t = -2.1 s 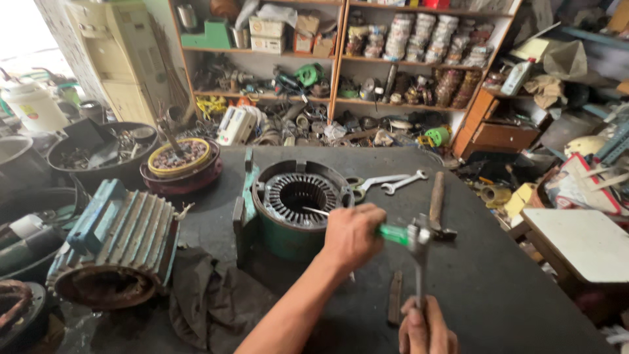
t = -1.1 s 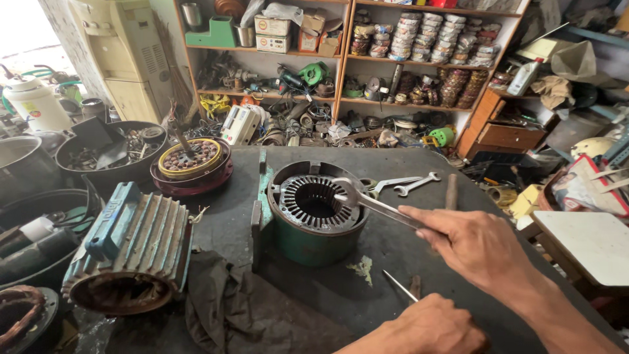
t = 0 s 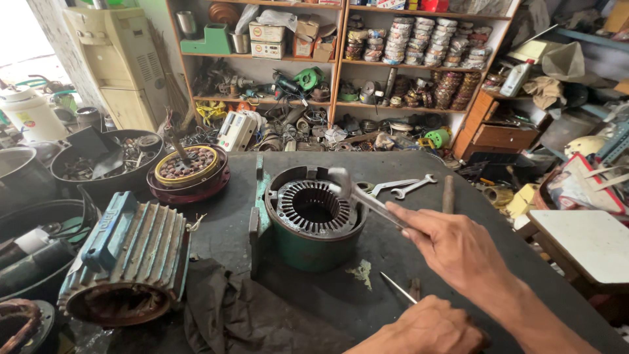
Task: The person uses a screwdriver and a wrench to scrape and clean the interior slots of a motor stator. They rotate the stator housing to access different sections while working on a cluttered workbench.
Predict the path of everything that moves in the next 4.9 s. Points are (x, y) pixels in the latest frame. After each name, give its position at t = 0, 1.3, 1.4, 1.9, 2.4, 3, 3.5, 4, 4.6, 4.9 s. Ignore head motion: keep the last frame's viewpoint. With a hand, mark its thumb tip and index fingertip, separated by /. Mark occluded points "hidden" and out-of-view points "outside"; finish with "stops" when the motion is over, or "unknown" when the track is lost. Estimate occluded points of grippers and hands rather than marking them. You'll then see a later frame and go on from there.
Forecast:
green-handled screwdriver: (412, 299) (411, 299) (410, 298) (410, 298) (409, 299) (421, 304) (415, 304) (254, 190) (266, 155) (264, 157)
large open-ended steel wrench: (386, 212) (381, 219) (382, 230) (382, 229) (375, 230) (447, 221) (451, 268) (455, 269) (454, 265) (449, 262)
left hand: (470, 343)/(468, 347) (464, 341)/(464, 345) (459, 340)/(458, 349) (448, 333)/(460, 338) (464, 336)/(461, 340) (447, 320)/(444, 315) (432, 320)/(428, 296) (263, 204)/(245, 173) (300, 157)/(271, 156) (280, 162)/(265, 150)
right hand: (403, 235)/(388, 203) (397, 238)/(382, 203) (397, 244)/(376, 216) (393, 241)/(375, 216) (390, 245)/(370, 216) (454, 242)/(452, 212) (452, 282)/(458, 250) (459, 282)/(459, 255) (465, 288)/(462, 257) (458, 282)/(458, 255)

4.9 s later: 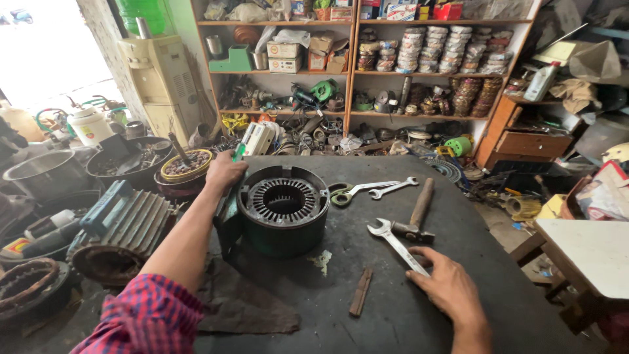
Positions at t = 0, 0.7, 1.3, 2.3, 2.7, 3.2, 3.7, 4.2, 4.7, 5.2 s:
green motor stator housing: (277, 209) (277, 218) (283, 256) (298, 263) (310, 258) (310, 254) (284, 264) (277, 236) (258, 219) (259, 223)
green-handled screwdriver: (238, 154) (208, 156) (203, 221) (281, 200) (459, 216) (422, 271) (420, 261) (360, 265) (343, 265) (343, 265)
large open-ended steel wrench: (406, 256) (405, 254) (401, 257) (402, 270) (402, 270) (402, 270) (402, 270) (402, 270) (397, 257) (396, 248)
left hand: (249, 159)/(241, 150) (221, 177)/(195, 142) (218, 249)/(177, 205) (291, 235)/(297, 160) (293, 231)/(303, 158) (311, 217)/(318, 169) (240, 252)/(221, 202) (229, 183)/(224, 161) (204, 180)/(210, 169) (202, 185)/(208, 178)
right hand: (409, 274)/(415, 249) (406, 271)/(412, 248) (401, 252)/(407, 232) (318, 218)/(328, 196) (535, 246)/(548, 229) (459, 253)/(467, 243) (412, 251)/(437, 257) (358, 277)/(363, 269) (409, 287)/(414, 262) (399, 272)/(412, 261)

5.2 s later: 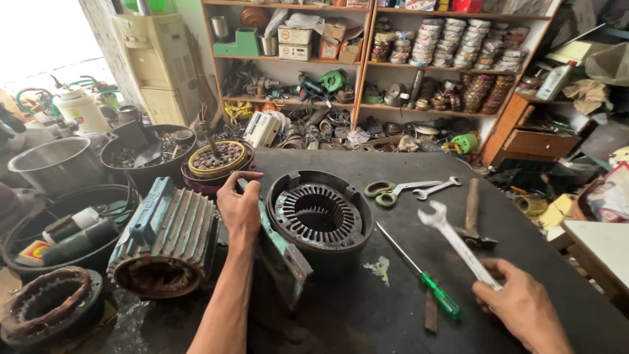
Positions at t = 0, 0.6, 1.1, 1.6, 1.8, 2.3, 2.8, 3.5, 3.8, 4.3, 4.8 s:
green motor stator housing: (314, 226) (316, 226) (318, 226) (339, 231) (358, 233) (344, 231) stops
large open-ended steel wrench: (466, 255) (401, 236) (400, 229) (450, 238) (463, 246) (446, 261) (437, 255) (459, 252) (462, 255) (462, 251) (450, 256)
left hand: (255, 184)/(259, 175) (258, 184)/(261, 174) (265, 187)/(270, 174) (297, 190)/(298, 172) (324, 184)/(327, 165) (312, 181)/(317, 166) stops
right hand: (474, 282)/(483, 268) (413, 253)/(409, 230) (426, 260)/(423, 234) (473, 274)/(471, 252) (488, 280)/(488, 263) (472, 286)/(472, 268) (468, 281)/(467, 262) (479, 280)/(475, 263) (480, 282)/(478, 267) (479, 285)/(480, 270) (471, 282)/(472, 267)

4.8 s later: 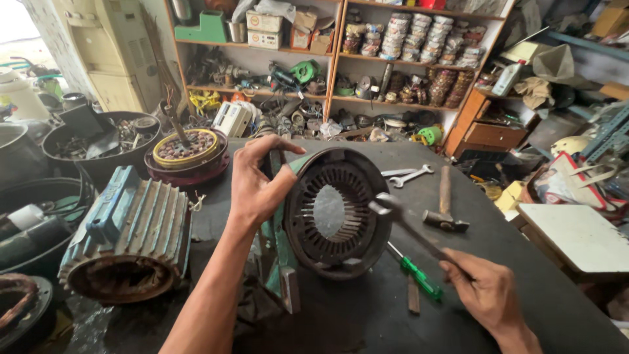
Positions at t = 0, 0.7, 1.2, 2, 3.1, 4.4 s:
green motor stator housing: (328, 216) (329, 217) (329, 216) (329, 216) (329, 216) (352, 235)
large open-ended steel wrench: (425, 241) (413, 238) (426, 229) (427, 228) (423, 223) (498, 286)
left hand: (290, 172)/(296, 154) (294, 168)/(296, 151) (294, 170)/(295, 152) (289, 170)/(294, 153) (287, 171)/(293, 153) (340, 222)/(353, 180)
right hand: (444, 264)/(445, 250) (437, 258)/(438, 242) (440, 255)/(440, 244) (430, 249)/(428, 236) (431, 244)/(432, 230) (431, 213)/(430, 183)

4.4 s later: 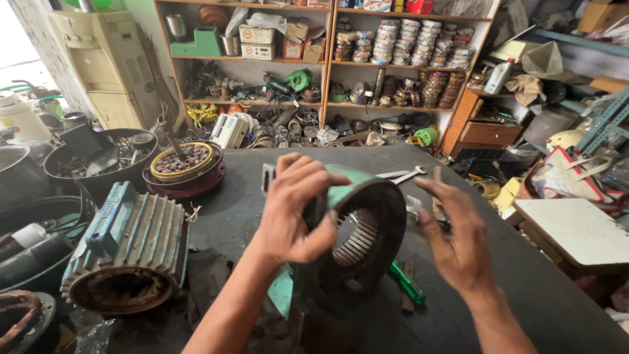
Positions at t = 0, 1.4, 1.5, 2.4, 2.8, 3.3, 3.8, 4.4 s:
green motor stator housing: (340, 236) (348, 242) (348, 241) (363, 229) stops
large open-ended steel wrench: (421, 211) (421, 211) (421, 211) (462, 265) (472, 266) (425, 328) (420, 325) (416, 322)
left hand: (328, 223)/(339, 183) (333, 232)/(336, 202) (330, 243)/(334, 211) (341, 211)/(319, 211) (344, 215)/(318, 219) stops
right hand: (418, 212)/(417, 183) (361, 245)/(364, 203) (365, 237)/(369, 198) (452, 275)/(459, 247) (487, 294)/(494, 279) outside/(450, 351) outside/(442, 347) outside/(437, 343)

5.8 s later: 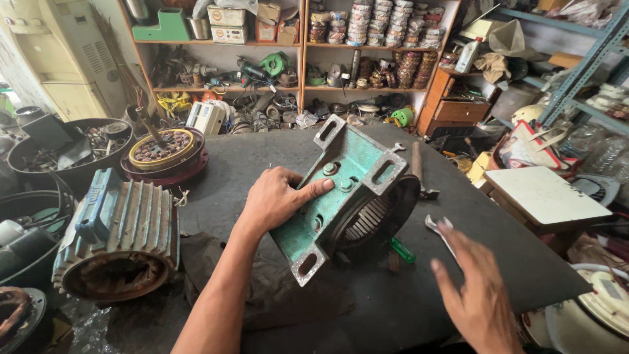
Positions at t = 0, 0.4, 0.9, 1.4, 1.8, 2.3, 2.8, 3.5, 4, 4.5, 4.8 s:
green motor stator housing: (348, 201) (340, 198) (358, 195) (354, 191) (354, 191) (353, 189) (330, 212) (333, 211) (335, 215) (353, 212) (358, 211)
large open-ended steel wrench: (448, 242) (448, 242) (448, 242) (448, 242) (448, 242) (448, 242) (448, 242) (448, 242) (467, 274) (475, 295) (461, 294)
left hand: (331, 186)/(307, 194) (322, 189)/(299, 188) (325, 191)/(306, 174) (301, 162)/(302, 138) (266, 159)/(297, 130) (302, 185)/(310, 143) (277, 163)/(300, 147) (267, 173)/(307, 135) (264, 165)/(305, 128) (356, 212)/(311, 120) (392, 201)/(344, 108)
right hand: (435, 260)/(446, 224) (358, 196)/(361, 156) (394, 171)/(408, 148) (403, 169)/(393, 151) (417, 162)/(393, 161) (412, 164)/(388, 160) (384, 179)/(357, 185) (422, 231)/(422, 213) (486, 323)/(482, 285) (479, 338)/(488, 310) (469, 334)/(469, 305)

